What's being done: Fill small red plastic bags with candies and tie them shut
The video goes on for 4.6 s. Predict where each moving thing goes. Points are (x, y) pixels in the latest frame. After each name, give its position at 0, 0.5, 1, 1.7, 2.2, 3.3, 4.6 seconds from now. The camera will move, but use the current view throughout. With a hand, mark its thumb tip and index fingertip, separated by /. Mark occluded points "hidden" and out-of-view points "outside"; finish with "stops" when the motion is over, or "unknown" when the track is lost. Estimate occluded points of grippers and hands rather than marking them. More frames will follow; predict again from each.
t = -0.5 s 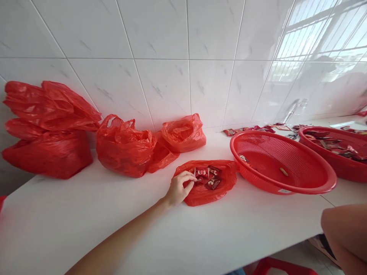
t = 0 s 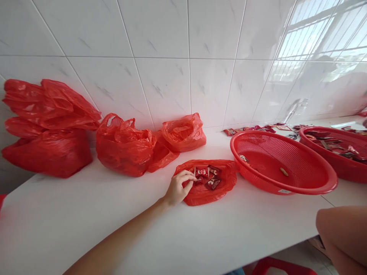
red plastic bag of candies: (206, 183) (206, 184) (199, 179) (185, 168) (195, 180) (202, 162) (207, 173)
left hand: (192, 180)/(197, 182) (184, 172)/(190, 172) (176, 177)/(182, 159) (166, 150)/(167, 145) (218, 154)/(214, 134) (173, 139)/(163, 119) (186, 134)/(185, 138)

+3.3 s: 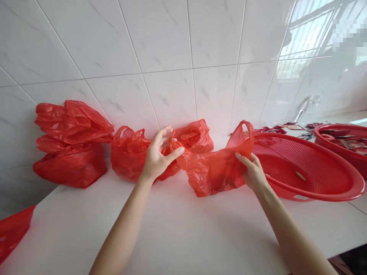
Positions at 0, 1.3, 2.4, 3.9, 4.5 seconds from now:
red plastic bag of candies: (215, 171) (219, 185) (210, 191) (210, 182) (197, 166)
left hand: (183, 148)/(173, 128) (197, 142)/(195, 146) (215, 159)/(213, 169) (199, 152)/(199, 146) (185, 150)/(183, 147)
right hand: (235, 152)/(235, 154) (237, 154)/(243, 171) (217, 167)/(213, 159) (225, 161)/(226, 169) (230, 159)/(229, 166)

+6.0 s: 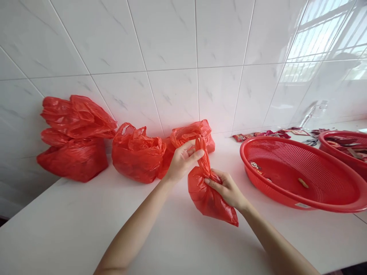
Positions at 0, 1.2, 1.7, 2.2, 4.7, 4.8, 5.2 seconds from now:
empty red plastic bag: hidden hidden hidden hidden (219, 189) (223, 190) (226, 186)
right hand: (205, 177)/(204, 182) (245, 193)/(240, 188) (251, 215)/(246, 211) (248, 218)/(243, 211) (252, 181)/(249, 188) (254, 180)/(253, 186) (243, 196)/(248, 197)

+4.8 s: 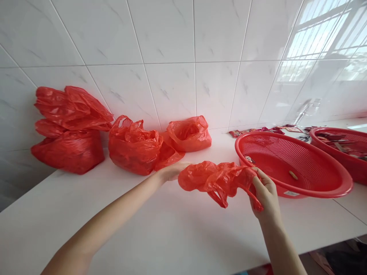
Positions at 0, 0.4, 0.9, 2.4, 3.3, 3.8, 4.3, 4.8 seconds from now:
empty red plastic bag: (217, 180) (220, 176) (219, 176) (219, 177) (215, 180) (215, 189) (218, 191) (216, 193)
left hand: (199, 166)/(197, 168) (228, 195)/(231, 197) (197, 162)/(193, 158) (211, 164)/(203, 169) (187, 176)/(194, 179) (203, 204)/(207, 185) (205, 191)/(213, 188) (198, 199)/(202, 182)
right hand: (245, 169)/(245, 175) (235, 185)/(239, 186) (249, 188)/(239, 174) (212, 194)/(228, 203) (227, 194)/(240, 211) (223, 204)/(223, 197) (232, 196)/(227, 198) (236, 209)/(229, 194)

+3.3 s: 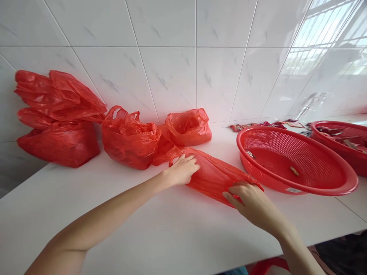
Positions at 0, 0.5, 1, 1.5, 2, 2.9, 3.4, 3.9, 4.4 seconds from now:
empty red plastic bag: (215, 176) (214, 184) (217, 186) (215, 188) (214, 186) (214, 183) (220, 185) (217, 184) (216, 184)
left hand: (186, 171)/(193, 174) (202, 199)/(206, 180) (204, 187)/(213, 183) (197, 194)/(202, 177) (194, 194)/(202, 180) (193, 192)/(202, 178) (206, 182)/(207, 182) (201, 190)/(194, 183) (202, 187)/(197, 183)
right hand: (228, 190)/(241, 207) (222, 199)/(222, 192) (232, 192)/(227, 193) (235, 204)/(228, 190) (233, 198)/(230, 191) (237, 191)/(244, 202) (233, 196)/(229, 189) (230, 195)/(223, 178) (227, 195)/(222, 188)

